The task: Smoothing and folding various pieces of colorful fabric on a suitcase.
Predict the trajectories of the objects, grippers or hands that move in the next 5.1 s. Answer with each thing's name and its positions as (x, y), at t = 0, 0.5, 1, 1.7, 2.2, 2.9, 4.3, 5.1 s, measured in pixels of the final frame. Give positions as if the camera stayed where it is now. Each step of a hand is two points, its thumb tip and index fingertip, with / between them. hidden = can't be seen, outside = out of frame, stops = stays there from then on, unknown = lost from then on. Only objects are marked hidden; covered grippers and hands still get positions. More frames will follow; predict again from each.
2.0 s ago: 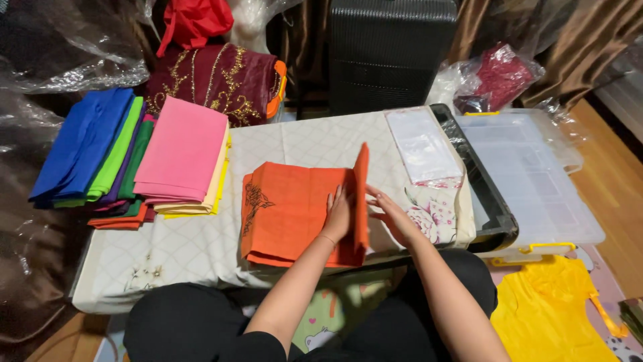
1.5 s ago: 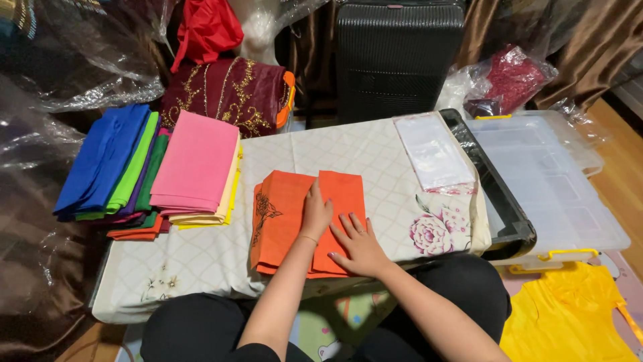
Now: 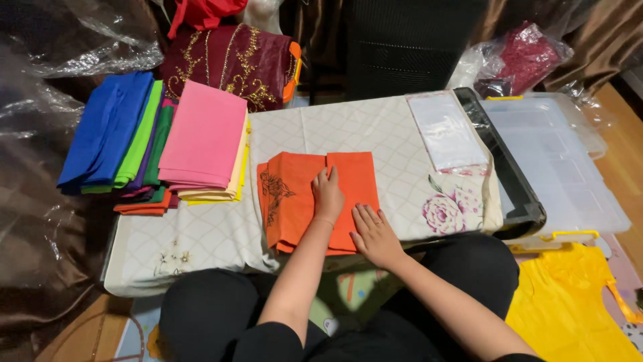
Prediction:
orange cloth with black print: (318, 201) (318, 203) (316, 205) (324, 208) (322, 207) (304, 200) (332, 173) (345, 206)
left hand: (333, 190)/(335, 167) (322, 255)/(307, 219) (283, 250)/(296, 228) (260, 241)/(273, 219) (318, 253)/(316, 216) (330, 244)/(324, 226) (304, 217)/(241, 190) (367, 263)/(351, 221)
right hand: (352, 232)/(354, 208) (372, 223)/(364, 205) (370, 222)/(361, 200) (377, 215)/(381, 203) (369, 206)/(390, 184) (331, 191)/(331, 168) (369, 172)/(361, 152) (363, 187)/(373, 169)

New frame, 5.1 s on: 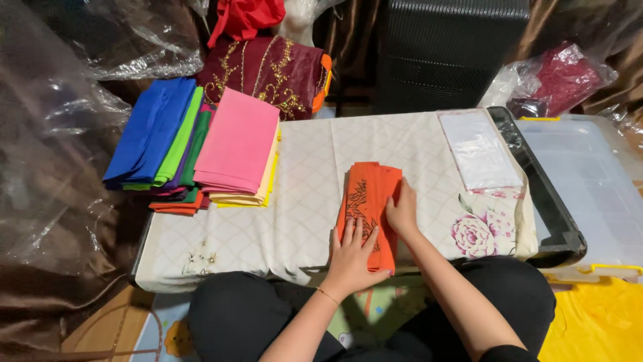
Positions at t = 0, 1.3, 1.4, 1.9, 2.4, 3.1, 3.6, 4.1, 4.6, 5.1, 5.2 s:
orange cloth with black print: (370, 213) (373, 217) (372, 220) (369, 219) (293, 164) (222, 134) (225, 140) (232, 137) (253, 150) stops
left hand: (390, 271)/(376, 227) (358, 243)/(337, 219) (361, 238)/(337, 219) (352, 234)/(340, 219) (277, 183)/(257, 166) (215, 168)/(202, 153) (219, 181)/(206, 167) (235, 175)/(222, 157) (351, 234)/(344, 206) stops
right hand: (389, 196)/(400, 178) (374, 239)/(393, 220) (372, 243)/(393, 222) (374, 236)/(380, 229) (304, 184)/(312, 169) (228, 152)/(254, 127) (219, 157)/(223, 142) (343, 186)/(343, 165) (471, 217)/(477, 198) (513, 224)/(519, 207) (515, 223)/(521, 208)

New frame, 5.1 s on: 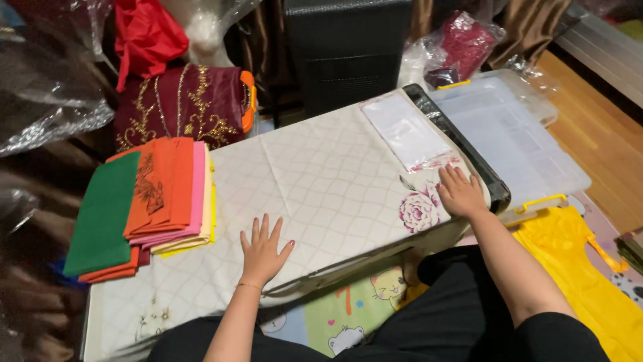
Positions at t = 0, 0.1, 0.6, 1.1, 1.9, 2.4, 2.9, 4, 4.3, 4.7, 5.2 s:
yellow satin blouse: (585, 282) (585, 282) (585, 282) (585, 282) (585, 282) outside outside (564, 332) (482, 209) (318, 110) (330, 207)
left hand: (293, 243)/(280, 220) (293, 243)/(281, 220) (293, 244)/(280, 222) (329, 237)/(322, 210) (507, 344)/(512, 333) outside/(479, 353) (479, 351)/(473, 346) (507, 263)/(525, 251) (391, 174)/(401, 147) (193, 178)/(198, 167) (215, 270)/(225, 252)
right hand: (438, 186)/(441, 169) (440, 186)/(443, 170) (452, 184)/(454, 171) (510, 217)/(507, 208) outside outside outside (470, 313)/(480, 297) (469, 256)/(469, 233) (408, 135)/(408, 129) (446, 233)/(444, 223)

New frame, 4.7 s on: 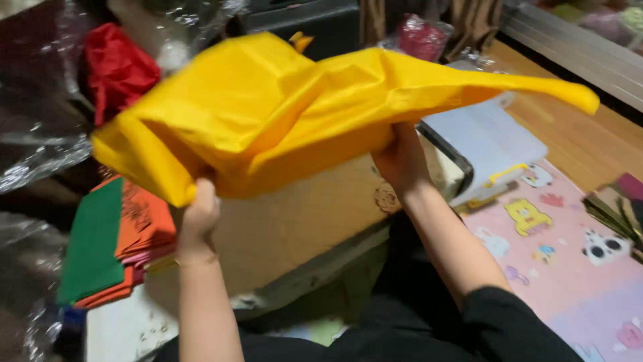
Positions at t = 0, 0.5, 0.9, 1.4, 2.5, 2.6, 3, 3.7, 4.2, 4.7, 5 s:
yellow satin blouse: (311, 111) (333, 200) (345, 190) (330, 240) (345, 227) (355, 220) (374, 223) (381, 232) (378, 232) (361, 226) (358, 215)
left hand: (209, 183)/(212, 173) (233, 272)/(240, 255) (217, 237)/(217, 221) (132, 357)/outside (236, 192)/(238, 175) (261, 195)/(266, 169) (269, 187)/(256, 181) (290, 191)/(284, 184) (268, 191)/(264, 188) (250, 183)/(242, 164) (284, 206)/(272, 191)
right hand: (393, 123)/(392, 119) (440, 209)/(438, 201) (467, 213)/(467, 204) (507, 207)/(545, 199) (357, 154)/(357, 145) (371, 146)/(373, 140) (386, 163)/(380, 156) (387, 164)/(382, 159) (385, 165)/(381, 160) (383, 153)/(383, 151) (375, 159)/(376, 154)

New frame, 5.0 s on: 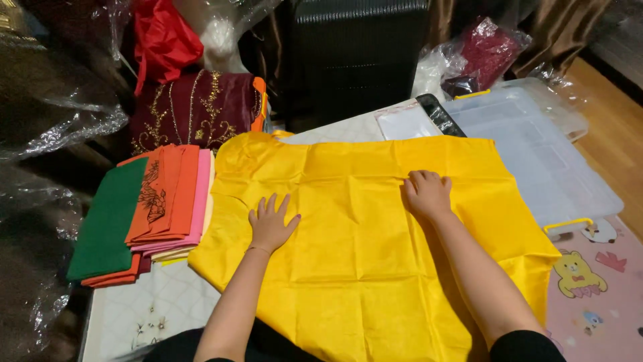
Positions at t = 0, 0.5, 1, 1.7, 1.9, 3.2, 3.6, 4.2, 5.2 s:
yellow satin blouse: (377, 236) (374, 230) (371, 229) (371, 231) (370, 234) (370, 231) (363, 233) (350, 245) (352, 246)
left hand: (299, 215)/(289, 196) (289, 213)/(282, 197) (212, 253)/(194, 251) (218, 269)/(216, 256) (202, 242)/(199, 233) (199, 265)/(195, 245) (175, 297)/(178, 274) outside (282, 275)/(268, 249)
right hand: (407, 180)/(409, 174) (405, 184)/(408, 162) (365, 261)/(358, 234) (366, 255)/(360, 234) (365, 256)/(360, 235) (364, 255)/(358, 233) (365, 259)/(358, 232) (367, 269)/(353, 237) (363, 272)/(351, 236)

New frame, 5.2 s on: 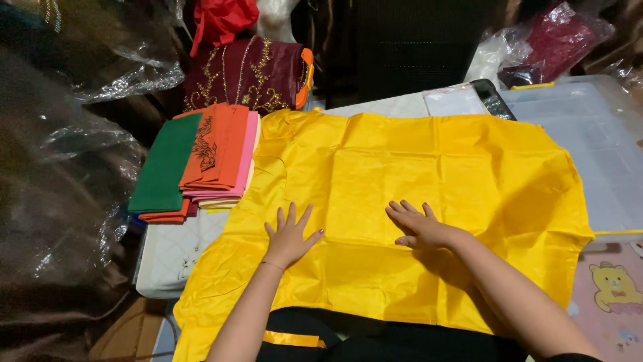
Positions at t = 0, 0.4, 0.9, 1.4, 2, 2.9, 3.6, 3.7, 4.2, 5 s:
yellow satin blouse: (387, 219) (382, 215) (376, 215) (361, 199) (350, 202) (363, 203) (357, 210) (359, 213) (344, 215) (348, 220)
left hand: (319, 232)/(308, 208) (307, 234)/(289, 213) (292, 207)/(278, 193) (265, 194)/(252, 185) (264, 187)/(260, 177) (261, 166)/(267, 163) (193, 167)/(190, 170) (187, 168)/(184, 169) (137, 190)/(137, 191) (183, 212)/(159, 195)
right hand: (395, 244)/(388, 209) (415, 211)/(415, 178) (358, 191)/(351, 162) (308, 139)/(307, 124) (319, 126)/(332, 123) (291, 121)/(278, 114) (335, 141)/(336, 135) (354, 146)/(355, 140) (454, 124)/(453, 122) (456, 152)/(465, 132)

